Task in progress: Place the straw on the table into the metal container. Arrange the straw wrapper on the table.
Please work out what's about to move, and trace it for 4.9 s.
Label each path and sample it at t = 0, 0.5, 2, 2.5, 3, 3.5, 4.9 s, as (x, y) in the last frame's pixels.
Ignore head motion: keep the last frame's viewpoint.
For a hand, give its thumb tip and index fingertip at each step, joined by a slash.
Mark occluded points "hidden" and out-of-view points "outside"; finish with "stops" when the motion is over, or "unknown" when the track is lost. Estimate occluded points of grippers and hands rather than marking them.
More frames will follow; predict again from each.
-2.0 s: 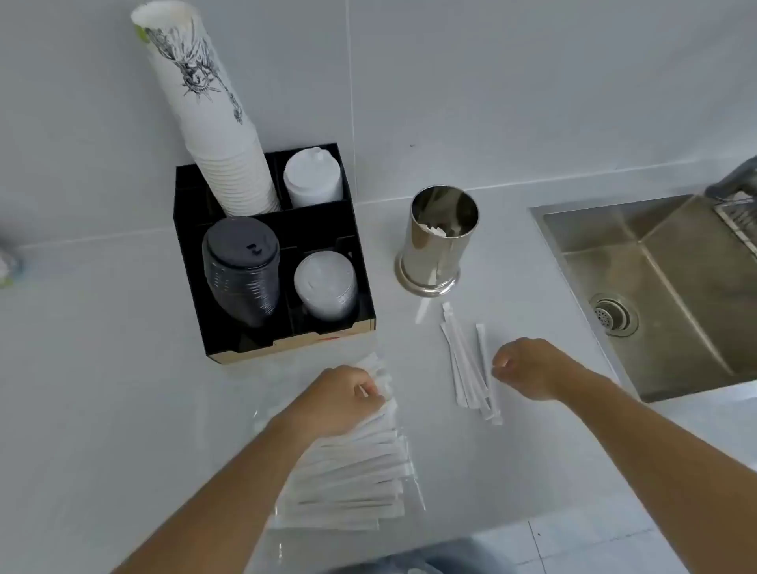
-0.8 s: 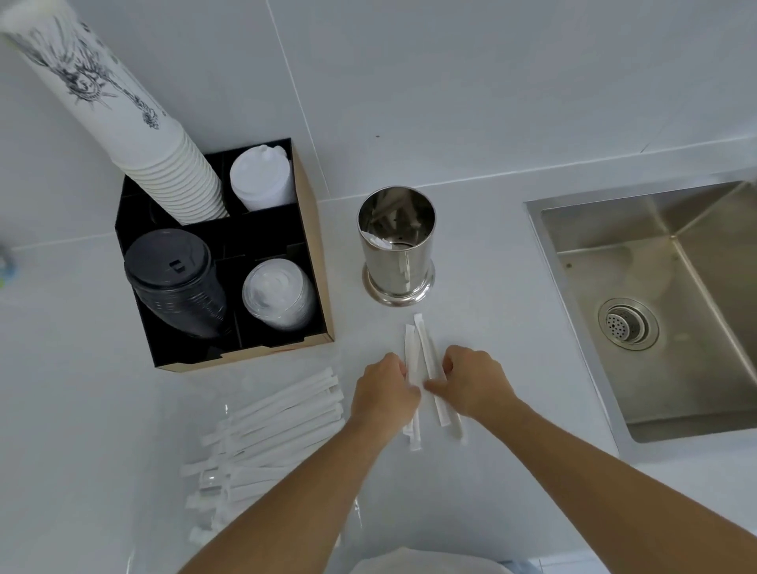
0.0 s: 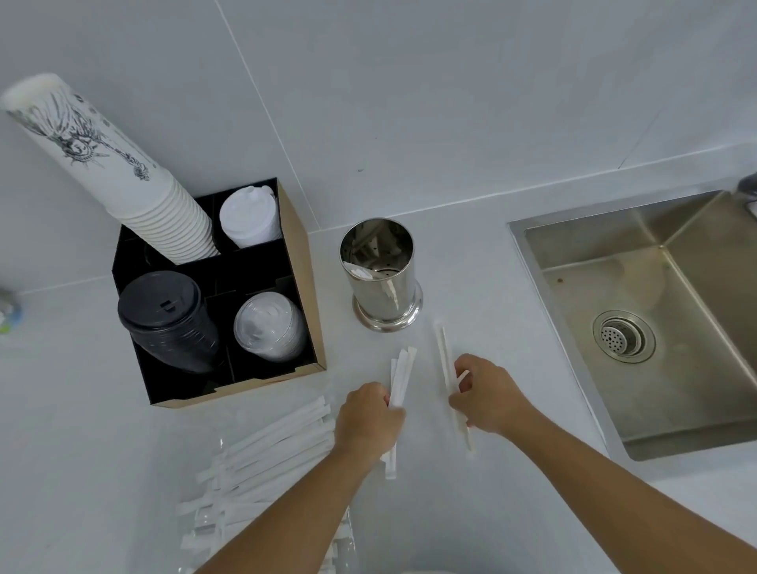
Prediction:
small bunch of paper-wrapped straws: (396, 406) (402, 397) (337, 205) (360, 230) (356, 258) (358, 266) hidden
small bunch of paper-wrapped straws: (452, 382) (469, 350) (424, 190) (405, 215) (381, 248) (374, 266) hidden
clear plastic wrapper bag: (248, 491) (248, 491) (248, 491) (248, 491) (248, 491) (248, 491) (229, 518)
large bundle of paper-wrapped straws: (265, 479) (265, 479) (265, 479) (265, 479) (265, 479) (265, 479) (264, 507)
left hand: (398, 410)/(391, 415) (394, 407)/(391, 407) (350, 201)/(348, 216) (372, 228)/(376, 229) (364, 258)/(366, 243) (348, 257)/(359, 249) (145, 501)/(143, 514)
right hand: (458, 399)/(451, 387) (465, 376)/(456, 355) (406, 204)/(403, 203) (405, 227)/(391, 231) (381, 247)/(386, 260) (385, 248)/(368, 251) (320, 472)/(338, 457)

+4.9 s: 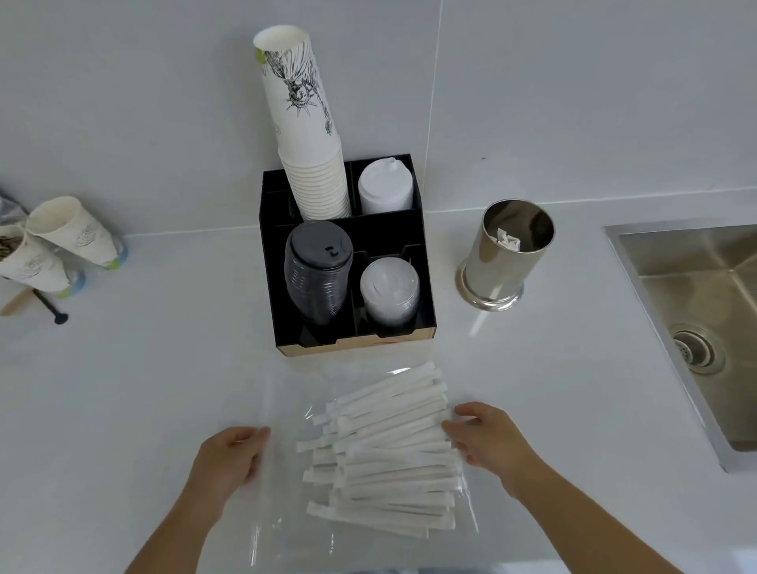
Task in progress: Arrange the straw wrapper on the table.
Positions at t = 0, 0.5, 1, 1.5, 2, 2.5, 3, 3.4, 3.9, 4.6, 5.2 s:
clear plastic wrapper bag: (361, 456) (362, 456) (496, 441) (588, 435) (589, 432) (584, 436) (581, 436) (582, 434) (577, 424) stops
large bundle of paper-wrapped straws: (388, 452) (389, 452) (516, 439) (601, 431) (596, 428) (604, 429) stops
left hand: (268, 435)/(265, 446) (274, 429)/(272, 444) (386, 411)/(386, 424) (471, 417)/(467, 433) (479, 417)/(472, 382) (479, 403)/(481, 365) (466, 361)/(463, 354) (465, 351)/(467, 346) (460, 347)/(464, 347) (463, 347)/(466, 351) (461, 354)/(464, 360)
right hand: (443, 425)/(451, 417) (456, 426)/(454, 442) (589, 420)/(581, 428) (669, 418)/(663, 423) (642, 434)/(650, 398) (485, 504)/(482, 465) (495, 480)/(497, 447) (488, 468)/(493, 434) (485, 447)/(494, 411) (483, 447)/(493, 410) (487, 449)/(495, 416)

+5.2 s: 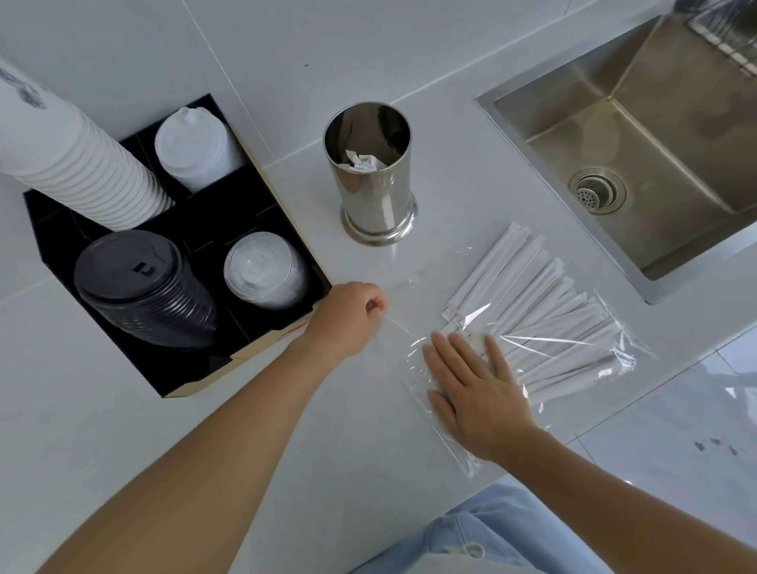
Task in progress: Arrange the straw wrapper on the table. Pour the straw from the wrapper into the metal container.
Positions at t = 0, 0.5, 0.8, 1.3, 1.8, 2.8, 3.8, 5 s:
clear plastic wrapper bag: (499, 337) (500, 335) (498, 336) (497, 340) (495, 342) (495, 343) (472, 346) (485, 353)
left hand: (374, 307)/(380, 311) (376, 313)/(391, 316) (366, 319)/(372, 330) (389, 334)/(395, 345) (392, 359)/(412, 328) (405, 379)/(412, 362) (377, 417)/(383, 412) (473, 456)/(457, 441)
right hand: (435, 390)/(434, 351) (440, 400)/(438, 358) (461, 417)/(458, 375) (465, 418)/(461, 378) (469, 422)/(466, 382) (488, 411)/(480, 372) (488, 416)/(478, 374) (453, 257)/(429, 242)

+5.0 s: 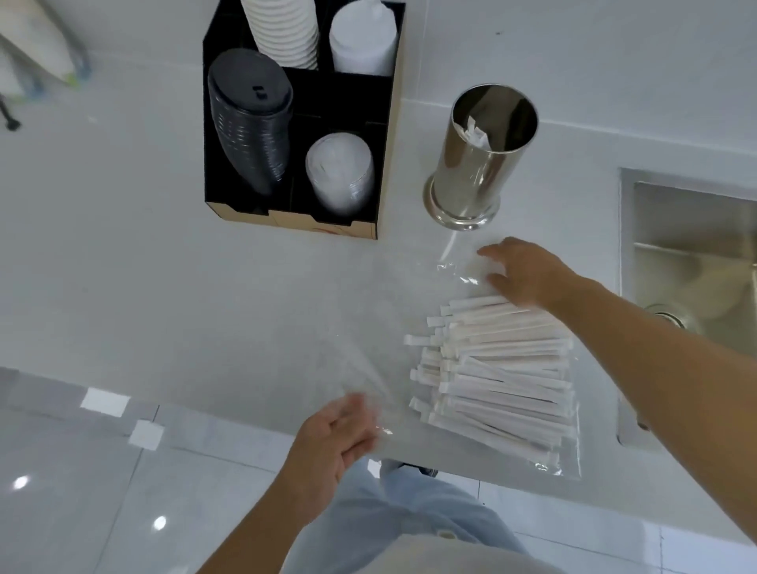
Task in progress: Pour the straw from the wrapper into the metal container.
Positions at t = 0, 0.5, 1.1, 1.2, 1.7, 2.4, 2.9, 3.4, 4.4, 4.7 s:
clear plastic wrapper bag: (450, 361) (449, 368) (450, 331) (444, 314) (436, 198) outside outside outside outside outside
large bundle of paper-wrapped straws: (497, 375) (500, 377) (509, 352) (506, 340) (524, 263) outside outside outside outside outside
left hand: (374, 415)/(373, 402) (418, 435)/(423, 443) (416, 391)/(421, 393) (413, 374)/(417, 373) (398, 287)/(406, 292) (398, 7)/(479, 54) outside outside (677, 38)/(702, 69) (695, 87)/(735, 114)
right hand: (489, 274)/(481, 249) (489, 270)/(495, 280) (533, 245)/(543, 255) (541, 234)/(553, 246) (666, 65)/(666, 99) unknown

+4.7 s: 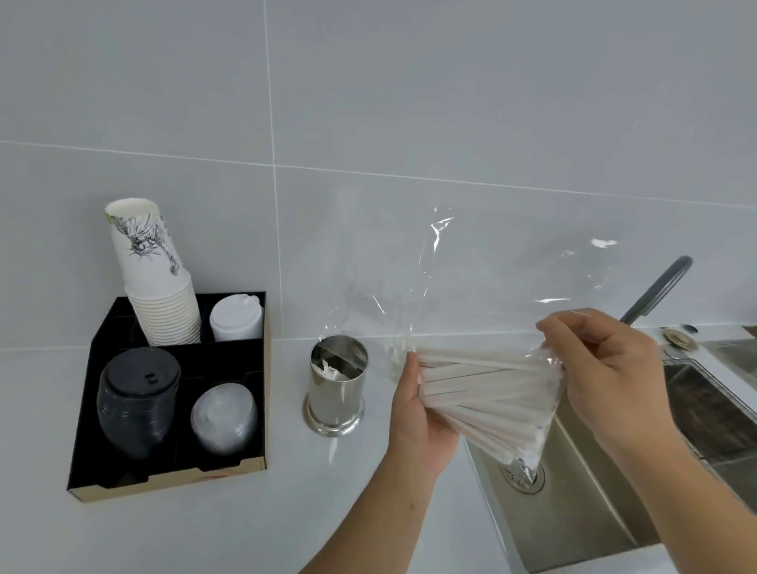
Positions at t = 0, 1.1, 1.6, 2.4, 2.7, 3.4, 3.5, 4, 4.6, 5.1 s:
clear plastic wrapper bag: (467, 325) (430, 300) (428, 298) (399, 293) (398, 290) (384, 284) (385, 286) (375, 276) (375, 262) (384, 239)
large bundle of paper-wrapped straws: (479, 396) (459, 365) (442, 370) (421, 356) (417, 352) (403, 355) (403, 357) (378, 350) (341, 351) (341, 357)
left hand: (423, 350)/(451, 351) (365, 343)/(407, 344) (365, 345)/(397, 334) (352, 337)/(374, 328) (351, 337)/(372, 330) (356, 334)/(372, 332) (357, 337)/(379, 335) (358, 346)/(382, 341) (365, 348)/(382, 352) (369, 351)/(389, 350)
right hand: (544, 321)/(535, 332) (485, 262)/(479, 282) (485, 265)/(479, 284) (451, 242)/(448, 259) (445, 230)/(444, 247) (431, 234)/(434, 250) (430, 232)/(433, 249) (395, 212)/(399, 227) (404, 200)/(407, 217) (405, 145)/(409, 164)

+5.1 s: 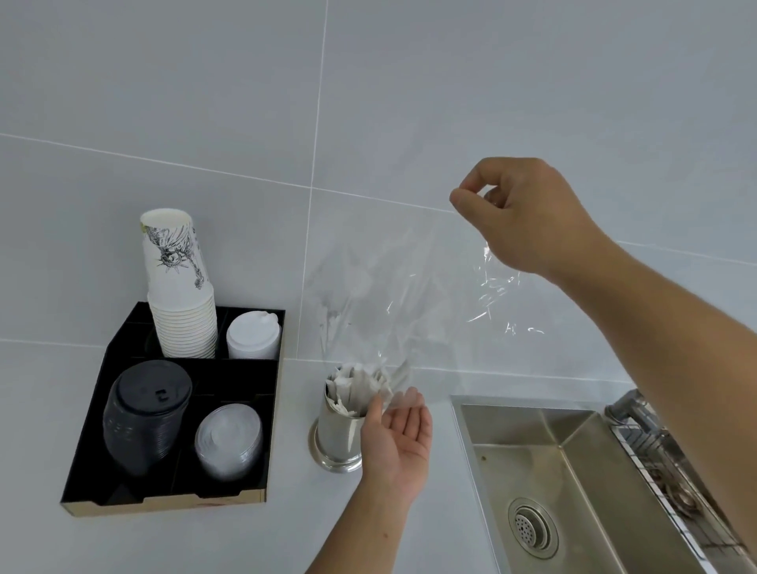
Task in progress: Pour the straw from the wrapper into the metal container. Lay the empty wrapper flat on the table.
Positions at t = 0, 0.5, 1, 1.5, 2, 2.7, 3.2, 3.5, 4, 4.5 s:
clear plastic wrapper bag: (420, 278) (447, 281) (444, 289) (433, 280) (504, 273) (690, 346) (558, 486) (498, 570) outside outside
left hand: (389, 391)/(410, 392) (391, 394)/(410, 393) (410, 389)/(418, 390) (396, 389)/(412, 391) (404, 403)/(423, 399) (441, 408)/(442, 406) (367, 529)/(351, 503) (296, 560)/(335, 552) outside outside
right hand: (458, 188)/(460, 207) (504, 196)/(506, 220) (502, 216)/(506, 240) (487, 217)/(490, 238) (571, 189)/(572, 211) outside (681, 401)/(670, 413) (619, 460)/(620, 480) (542, 538)/(542, 563) outside

